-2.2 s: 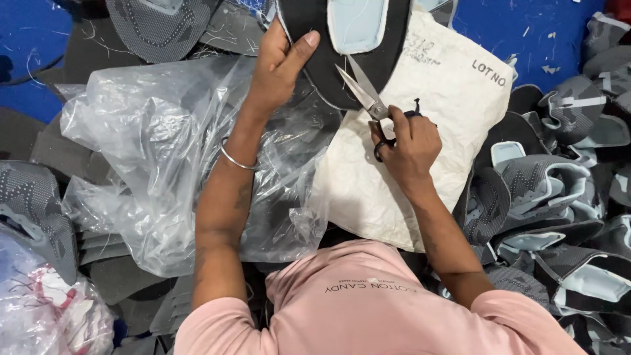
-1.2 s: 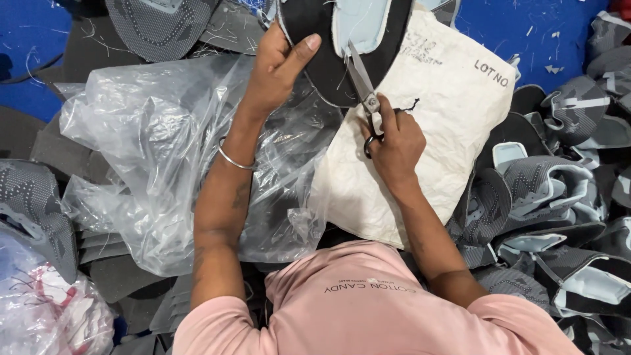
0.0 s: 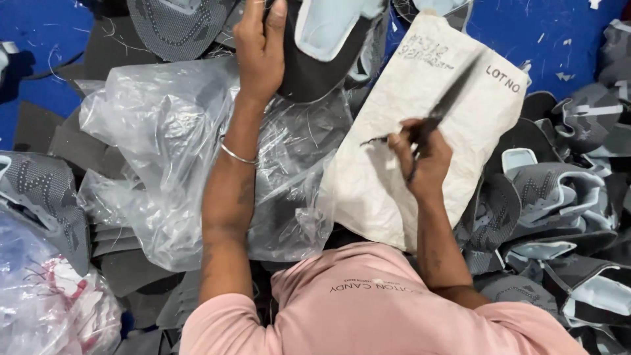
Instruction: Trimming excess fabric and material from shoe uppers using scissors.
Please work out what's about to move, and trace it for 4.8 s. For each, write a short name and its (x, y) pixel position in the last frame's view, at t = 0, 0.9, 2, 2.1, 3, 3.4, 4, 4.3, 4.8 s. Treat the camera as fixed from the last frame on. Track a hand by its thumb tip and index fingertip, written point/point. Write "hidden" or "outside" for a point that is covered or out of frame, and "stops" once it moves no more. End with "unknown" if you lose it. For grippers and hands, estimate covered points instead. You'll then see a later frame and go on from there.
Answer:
black-handled scissors: (434, 118) (407, 63) (380, 71) (390, 73) (355, 122) (347, 126) (347, 135) (344, 134) (342, 127)
grey shoe upper with light blue tongue: (325, 35) (342, 65) (329, 88) (326, 86) (318, 89) stops
left hand: (281, 5)/outside (333, 53)/(332, 43) (335, 86)/(330, 82) (329, 84)/(326, 80) (324, 80)/(319, 78) (319, 77)/(315, 74) (311, 94)/(310, 86) (306, 94)/(306, 92) (315, 88)/(311, 87)
right hand: (394, 134)/(404, 124) (375, 77)/(374, 79) (355, 82)/(362, 75) (363, 89)/(373, 81) (365, 141)/(350, 147) (369, 131)/(342, 147) (364, 141)/(342, 157) (361, 142)/(341, 157) (358, 138)/(338, 147)

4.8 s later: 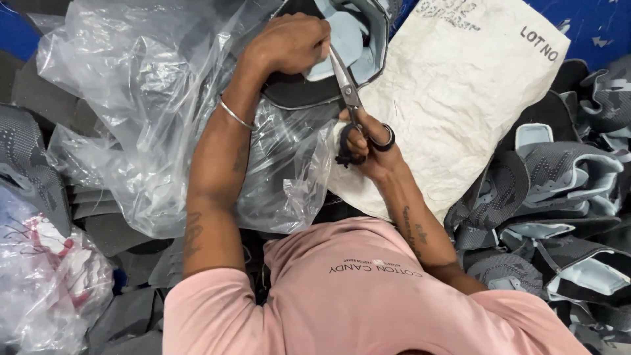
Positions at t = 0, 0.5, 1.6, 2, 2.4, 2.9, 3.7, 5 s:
black-handled scissors: (350, 96) (353, 115) (350, 114) (347, 113) (345, 115) (344, 115) (345, 117) hidden
grey shoe upper with light blue tongue: (330, 49) (332, 47) (328, 42) (327, 45) (326, 42) (326, 42) (326, 42) (366, 34)
left hand: (322, 47)/(318, 45) (321, 48)/(321, 31) (323, 57)/(325, 34) (308, 44)/(302, 24) (305, 9)/outside outside unknown
right hand: (367, 110)/(344, 119) (368, 130)/(341, 139) (354, 132)/(337, 139) (351, 132)/(334, 138) (348, 133)/(331, 139) (346, 135)/(333, 139) (343, 138)/(333, 144) (377, 32)/(381, 18)

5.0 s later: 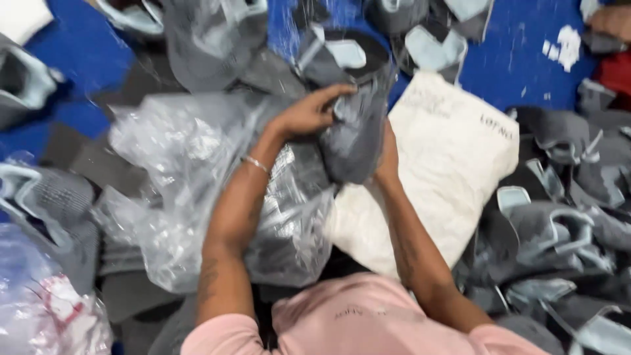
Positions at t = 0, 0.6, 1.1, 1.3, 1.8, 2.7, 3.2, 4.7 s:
black-handled scissors: hidden (416, 131) (409, 122) (382, 137) (372, 170) (349, 139) (378, 115) (381, 167)
grey shoe upper with light blue tongue: (355, 128) (311, 152) (295, 141) (293, 117) (249, 134) (248, 107) (281, 89) (389, 100)
left hand: (333, 123)/(354, 91) (337, 99)/(346, 75) (328, 104)/(333, 80) (306, 118)/(310, 96) (318, 117)/(318, 95) (322, 105)/(321, 88) (333, 137)/(336, 120) (327, 103)/(313, 104)
right hand: (363, 127)/(365, 118) (381, 148)/(390, 138) (372, 137)/(385, 126) (364, 162)/(376, 147) (357, 186)/(367, 175) (333, 156)/(349, 149) (354, 136)/(377, 121) (374, 155)/(387, 125)

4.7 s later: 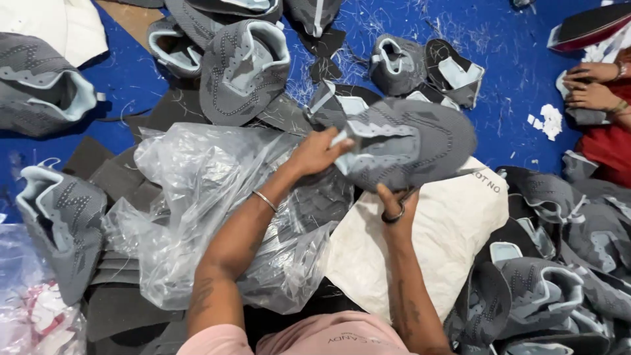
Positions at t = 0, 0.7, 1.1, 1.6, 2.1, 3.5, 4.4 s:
black-handled scissors: (396, 202) (420, 173) (424, 174) (442, 165) (423, 199) (392, 193) (398, 199)
grey shoe upper with light blue tongue: (404, 144) (386, 133) (383, 130) (398, 139) (371, 149) (391, 132) (363, 113)
left hand: (350, 143)/(337, 145) (349, 139)/(344, 113) (363, 159)/(369, 121) (360, 149)/(366, 138) (335, 131)/(340, 136) (349, 146)/(354, 137) (327, 117)/(330, 99)
right hand: (390, 190)/(403, 166) (395, 183)/(395, 175) (408, 185)/(401, 173) (422, 177)/(418, 156) (420, 175)/(411, 166) (370, 178)/(373, 167) (376, 215)/(386, 198)

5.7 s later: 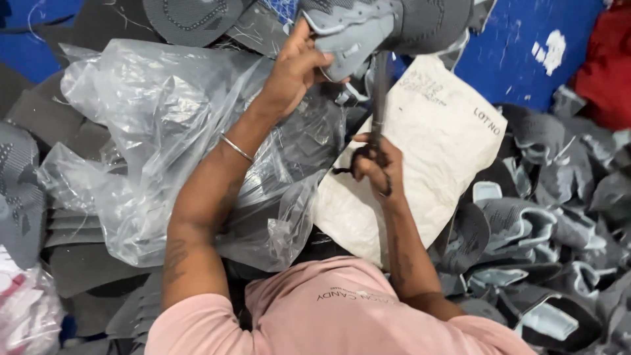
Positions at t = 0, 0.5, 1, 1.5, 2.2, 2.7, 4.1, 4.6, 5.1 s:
black-handled scissors: (377, 133) (353, 125) (347, 122) (452, 102) (420, 101) (400, 140) (371, 170) (416, 137) (407, 139)
grey shoe upper with light blue tongue: (385, 25) (386, 25) (388, 31) (390, 77) (379, 101) (381, 115) (366, 111) (357, 120) (349, 119)
left hand: (327, 53)/(332, 16) (331, 47)/(329, 10) (330, 54)/(333, 17) (339, 68)/(343, 47) (351, 98)/(357, 88) (332, 118)/(341, 114) (359, 120)/(353, 115) (331, 88)/(334, 76) (359, 134)/(361, 126)
right hand: (364, 156)/(359, 135) (368, 155)/(337, 140) (355, 155)/(336, 141) (401, 118)/(415, 93) (383, 119)/(383, 116) (378, 138)/(370, 133) (372, 192)/(358, 186) (382, 153)/(387, 131) (376, 158)/(378, 135)

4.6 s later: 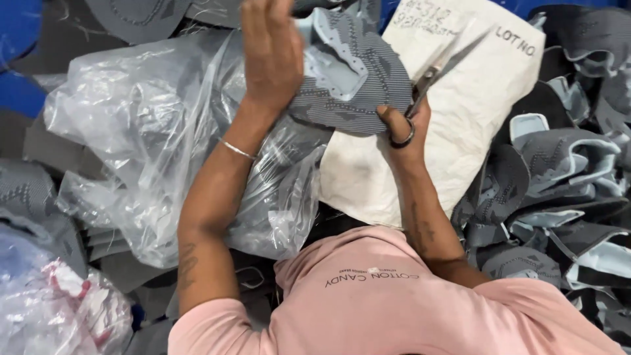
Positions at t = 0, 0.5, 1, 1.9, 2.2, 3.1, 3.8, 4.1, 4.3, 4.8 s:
black-handled scissors: (426, 79) (416, 83) (430, 94) (437, 122) (423, 78) (390, 98) (397, 81) (395, 72) (398, 33) (419, 30)
grey shoe upper with light blue tongue: (347, 74) (340, 73) (338, 75) (343, 88) (329, 103) (322, 49) (317, 55) (307, 61) (258, 94) (325, 32)
left hand: (308, 41)/(306, 26) (355, 90)/(355, 80) (345, 83)/(339, 77) (341, 80)/(335, 74) (309, 29)/(290, 12) (312, 54)/(295, 19) (314, 57)/(300, 16) (292, 39)/(282, 3) (254, 7)/outside outside
right hand: (384, 109)/(391, 77) (379, 115)/(381, 84) (409, 115)/(403, 105) (404, 145)/(415, 127) (379, 121)/(392, 91) (383, 118)/(397, 101) (387, 100)/(402, 93) (373, 99)/(388, 88) (360, 80)/(374, 50) (387, 49)/(402, 40)

